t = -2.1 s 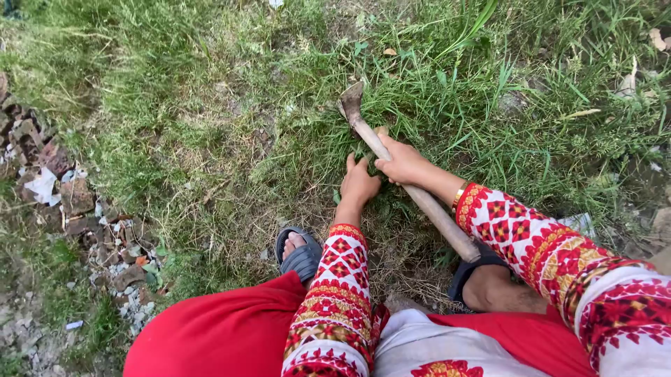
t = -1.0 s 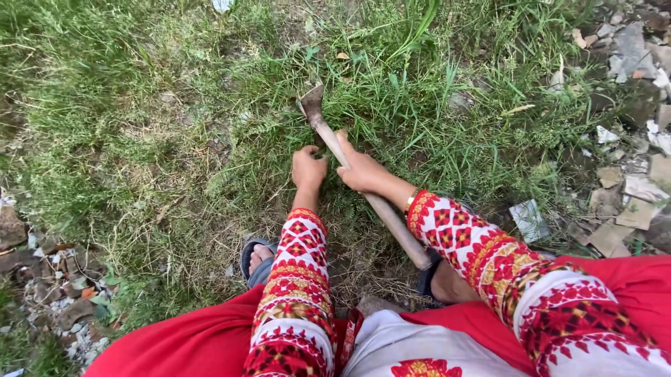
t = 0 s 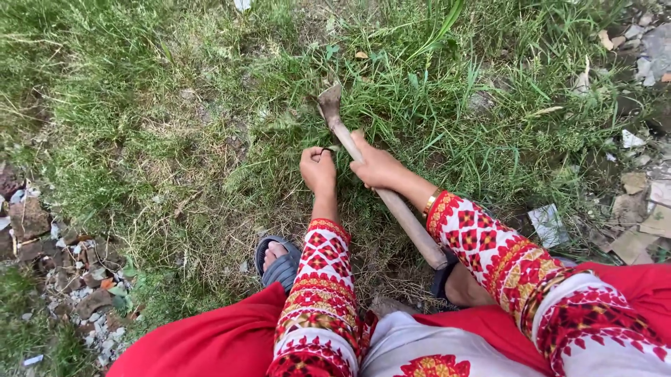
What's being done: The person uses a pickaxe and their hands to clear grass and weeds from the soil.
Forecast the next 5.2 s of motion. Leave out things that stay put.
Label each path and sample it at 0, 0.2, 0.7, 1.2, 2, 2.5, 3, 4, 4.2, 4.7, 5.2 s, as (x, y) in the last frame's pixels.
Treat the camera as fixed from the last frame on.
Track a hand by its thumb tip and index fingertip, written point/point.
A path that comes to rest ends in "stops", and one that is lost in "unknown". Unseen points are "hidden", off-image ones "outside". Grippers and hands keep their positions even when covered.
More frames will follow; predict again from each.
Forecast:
wooden-handled pickaxe: (369, 172) (369, 171) (363, 170) (362, 170) (362, 170) (364, 176) (370, 174) (322, 197) (323, 147) (383, 208) (370, 208)
dark green leaf with pale underside: (331, 149) (332, 150) (333, 150) (332, 148) (331, 148) (331, 151) (311, 93) (149, 283) (125, 311) stops
left hand: (327, 151)/(322, 151) (326, 152)/(323, 153) (323, 152)/(325, 155) (328, 154)/(325, 156) (329, 155)/(326, 157) (328, 155)/(326, 154) (305, 93)/(310, 102) (131, 286)/(139, 288) (102, 206)/(99, 198) (340, 228)/(332, 226) (328, 212)/(325, 206)
right hand: (353, 166)/(359, 129) (352, 164)/(357, 128) (349, 166)/(349, 130) (347, 162)/(351, 129) (345, 161)/(348, 127) (345, 167)/(349, 136) (342, 156)/(346, 129) (315, 212)/(307, 172) (316, 170)/(316, 128) (365, 210)/(367, 205) (357, 213)/(363, 201)

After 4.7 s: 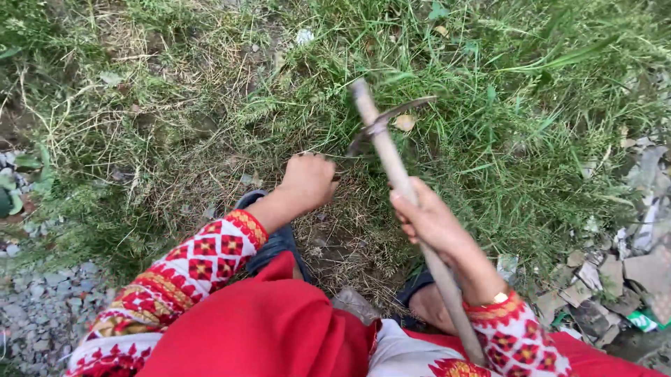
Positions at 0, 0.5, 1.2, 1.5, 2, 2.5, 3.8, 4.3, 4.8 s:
wooden-handled pickaxe: (409, 199) (384, 187) (376, 189) (374, 190) (375, 198) (371, 197) (384, 186) (352, 181) (358, 188)
oval green leaf: hidden hidden hidden hidden hidden hidden (253, 106) outside hidden
left hand: (332, 189)/(322, 182) (329, 168)/(326, 159) (329, 169)/(326, 164) (326, 170)/(324, 164) (325, 174)/(324, 166) (324, 172)/(324, 165) (263, 115)/(267, 113) outside (30, 172)/(2, 159)
right hand: (391, 193)/(388, 186) (370, 187)/(376, 175) (365, 194)/(372, 172) (362, 195)/(366, 174) (361, 197)/(367, 176) (358, 197)/(366, 172) (366, 194)/(367, 179) (339, 204)/(338, 182) (335, 202)/(342, 175)

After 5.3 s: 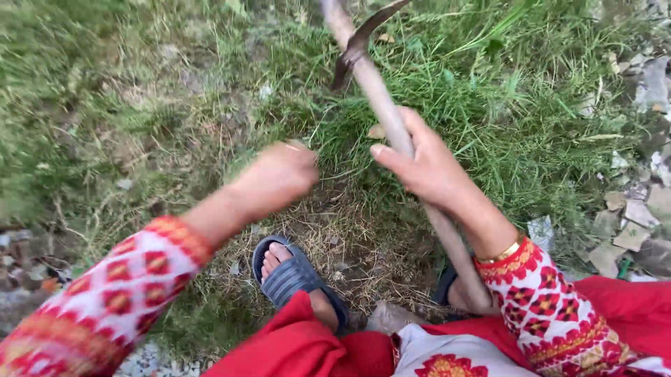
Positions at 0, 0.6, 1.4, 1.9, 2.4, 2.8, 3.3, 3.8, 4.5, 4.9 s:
wooden-handled pickaxe: (401, 145) (417, 171) (386, 175) (388, 179) (391, 179) (389, 179) (391, 177) (388, 182) (388, 186) (387, 188)
left hand: (299, 184)/(297, 182) (379, 152)/(369, 110) (327, 145)/(313, 143) (325, 143)/(321, 140) (323, 150)/(320, 143) (334, 134)/(331, 136) (322, 155)/(322, 147) (340, 159)/(322, 140) (324, 130)/(324, 126) (329, 160)/(321, 142)
right hand: (371, 154)/(377, 124) (393, 139)/(393, 124) (370, 160)/(372, 134) (370, 169)/(371, 139) (373, 169)/(380, 134) (373, 169)/(379, 134) (375, 170)/(381, 131) (372, 173)/(379, 135) stops

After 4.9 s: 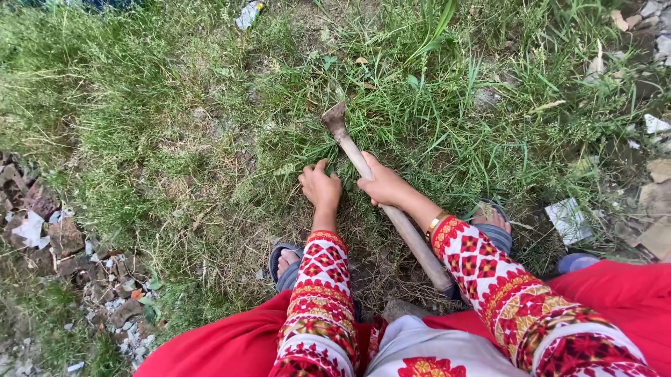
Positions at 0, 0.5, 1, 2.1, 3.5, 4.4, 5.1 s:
wooden-handled pickaxe: (377, 192) (384, 199) (389, 202) (339, 213) (395, 215) (397, 198) (387, 214)
narrow green leaf: (285, 169) (317, 129) (354, 84) hidden hidden hidden hidden
left hand: (333, 175)/(325, 161) (331, 136)/(332, 132) (330, 57)/(336, 52) (145, 261)/(150, 258) (348, 209)/(347, 200) (343, 205)/(356, 186) (293, 145)/(316, 124)
right hand: (360, 183)/(366, 149) (362, 186)/(366, 151) (365, 192)/(366, 160) (323, 215)/(313, 197) (377, 217)/(380, 190) (386, 207)/(387, 169) (366, 215)/(369, 189)

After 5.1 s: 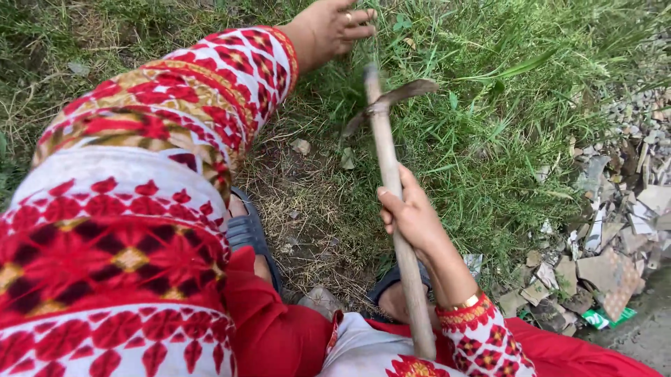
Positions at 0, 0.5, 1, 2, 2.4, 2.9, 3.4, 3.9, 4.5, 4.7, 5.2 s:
wooden-handled pickaxe: (394, 199) (387, 185) (385, 185) (379, 192) (385, 195) (392, 183) (329, 171) (375, 168) (363, 200) (364, 199) (360, 210)
curled pale green leaf: (347, 158) hidden hidden hidden hidden (319, 75) outside outside stops
left hand: (310, 53)/(351, 48) (343, 172)/(343, 161) (349, 166)/(349, 153) (335, 159)/(338, 141) (335, 157)/(325, 151) (319, 66)/(326, 84) outside (240, 125)/(241, 127) (310, 176)/(314, 149) (317, 164)/(312, 153) (311, 169)/(312, 154)
right hand: (377, 190)/(383, 163) (374, 184)/(392, 150) (372, 184)/(389, 150) (365, 189)/(382, 155) (371, 191)/(386, 158) (375, 188)/(380, 153) (324, 203)/(324, 155) (364, 182)/(368, 165) (352, 204)/(362, 192) (351, 204)/(359, 191) (346, 209)/(358, 176)

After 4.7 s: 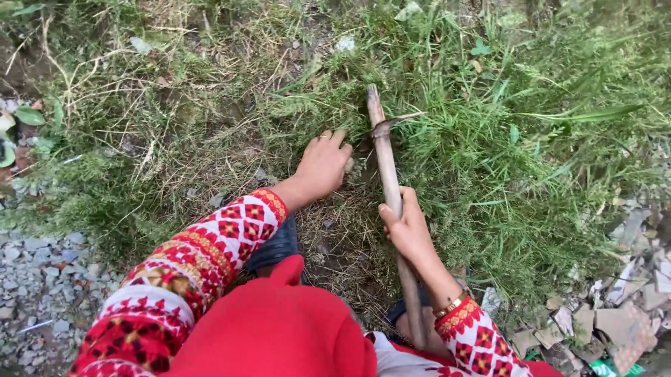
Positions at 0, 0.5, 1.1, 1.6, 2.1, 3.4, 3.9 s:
wooden-handled pickaxe: (394, 204) (389, 215) (388, 212) (387, 199) (390, 202) (383, 166) (422, 140)
dry tan leaf: (349, 164) (349, 164) (349, 164) (349, 164) (349, 164) outside outside
left hand: (350, 162)/(346, 150) (343, 166)/(346, 151) (337, 162)/(339, 153) (468, 182)/(477, 169) (321, 59)/(325, 57) outside outside
right hand: (381, 208)/(389, 196) (376, 213)/(391, 180) (378, 211)/(393, 178) (378, 200)/(386, 177) (376, 201)/(387, 174) (379, 202)/(383, 161) (412, 141)/(413, 130)

